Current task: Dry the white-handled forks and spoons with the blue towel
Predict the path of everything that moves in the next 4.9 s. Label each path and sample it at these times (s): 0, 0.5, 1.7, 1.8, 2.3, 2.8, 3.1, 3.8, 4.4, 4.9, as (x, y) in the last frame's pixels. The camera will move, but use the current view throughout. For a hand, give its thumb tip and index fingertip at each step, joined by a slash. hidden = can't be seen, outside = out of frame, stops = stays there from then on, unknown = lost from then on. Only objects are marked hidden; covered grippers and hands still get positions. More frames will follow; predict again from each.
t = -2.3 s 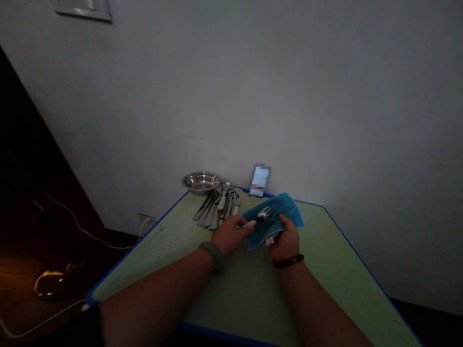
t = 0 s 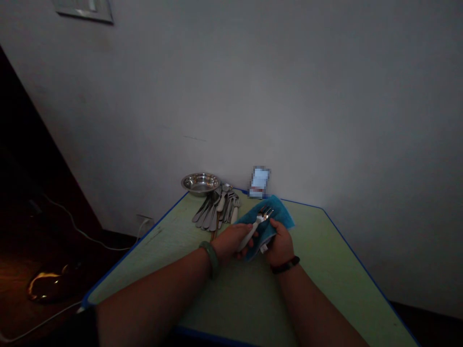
right hand: (268, 220)/(262, 223) (268, 220)/(263, 220) (280, 217)/(274, 210) (280, 217)/(274, 210) (279, 217)/(274, 210) (281, 217)/(276, 210) (281, 217)/(275, 209) stops

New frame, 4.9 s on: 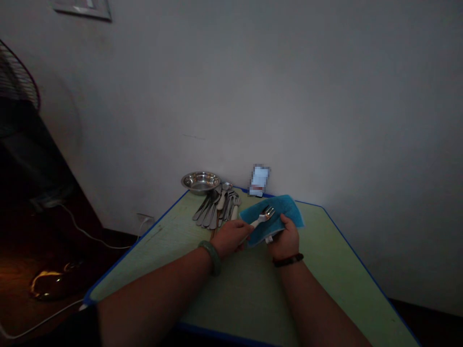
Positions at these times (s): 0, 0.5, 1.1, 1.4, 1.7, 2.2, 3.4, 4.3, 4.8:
left hand: (255, 227)/(250, 236) (254, 227)/(249, 239) (254, 228)/(250, 236) (254, 228)/(250, 236) (254, 227)/(250, 236) (254, 228)/(251, 236) (257, 223)/(249, 230) (256, 227)/(259, 228) (254, 227)/(245, 227)
right hand: (278, 214)/(273, 210) (282, 214)/(276, 206) (281, 214)/(276, 209) (281, 214)/(275, 208) (282, 214)/(276, 207) (286, 214)/(279, 208) (260, 221)/(257, 218) (263, 218)/(264, 210) (259, 223)/(256, 217)

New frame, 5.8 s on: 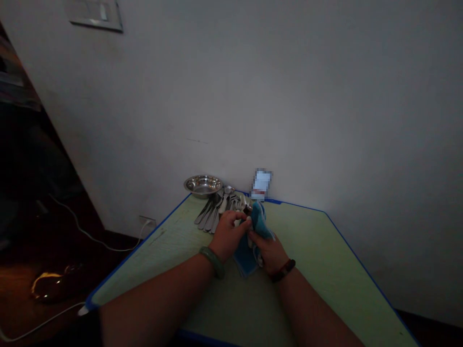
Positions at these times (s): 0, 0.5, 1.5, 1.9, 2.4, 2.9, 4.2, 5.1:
white-handled fork: (248, 218) (240, 214) (247, 216) (249, 218) (255, 224) (258, 229) (263, 227) (260, 223)
blue towel: (253, 236) (253, 238) (251, 243) (252, 243) (259, 234) (266, 227) (281, 222) (282, 222)
left hand: (248, 222)/(246, 220) (238, 211)/(236, 210) (247, 223)/(243, 220) (248, 225)/(245, 222) (252, 230)/(250, 226) (256, 239)/(256, 232) (255, 234)/(256, 237) (252, 231)/(253, 233)

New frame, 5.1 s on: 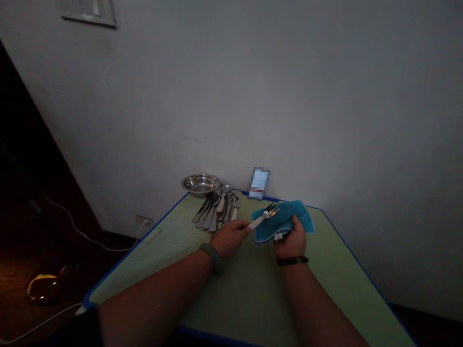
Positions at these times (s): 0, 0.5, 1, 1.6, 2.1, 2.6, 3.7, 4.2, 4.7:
blue towel: (281, 220) (274, 222) (272, 223) (274, 222) (277, 220) (279, 219) (278, 221) (275, 222) (271, 225)
right hand: (291, 215)/(287, 209) (283, 216)/(278, 212) (280, 215)/(275, 213) (283, 215)/(279, 213) (286, 215)/(283, 211) (288, 215)/(285, 210) (288, 215)/(285, 210) (284, 215)/(279, 210) (277, 217)/(272, 214)

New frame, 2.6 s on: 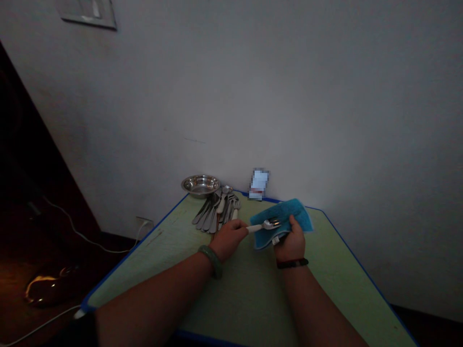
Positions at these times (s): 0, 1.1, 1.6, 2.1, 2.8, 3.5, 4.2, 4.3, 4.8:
blue towel: (279, 220) (278, 222) (275, 222) (271, 226) (271, 226) (272, 225) (275, 223) (273, 224) (271, 224)
right hand: (288, 216)/(285, 210) (288, 215)/(285, 210) (284, 215)/(279, 210) (277, 217)/(272, 215) (277, 216)/(275, 212) (278, 216)/(274, 214) (284, 216)/(279, 212) (282, 216)/(277, 213) (280, 216)/(274, 213)

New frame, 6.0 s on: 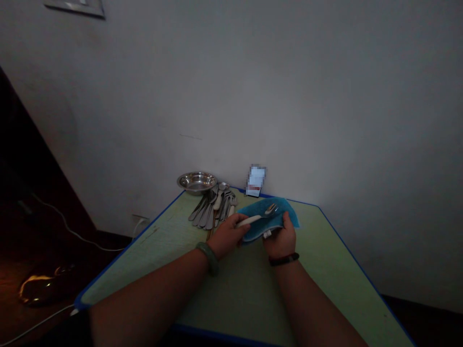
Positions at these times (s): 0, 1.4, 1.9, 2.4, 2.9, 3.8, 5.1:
white-handled fork: (257, 217) (244, 206) (245, 207) (247, 210) (272, 200) (302, 213) (302, 217)
blue towel: (266, 217) (245, 235) (245, 240) (244, 241) (245, 234) (249, 240) (248, 240)
left hand: (251, 225)/(251, 222) (244, 215)/(245, 216) (245, 217)/(247, 216) (248, 222)/(252, 219) (244, 220)/(243, 212) (248, 223)/(248, 217) (247, 223)/(247, 217)
right hand: (282, 211)/(270, 205) (250, 221)/(246, 214) (246, 225)/(250, 220) (248, 226)/(246, 228) (268, 214)/(264, 215) (305, 220)/(308, 217) (302, 222)/(310, 227)

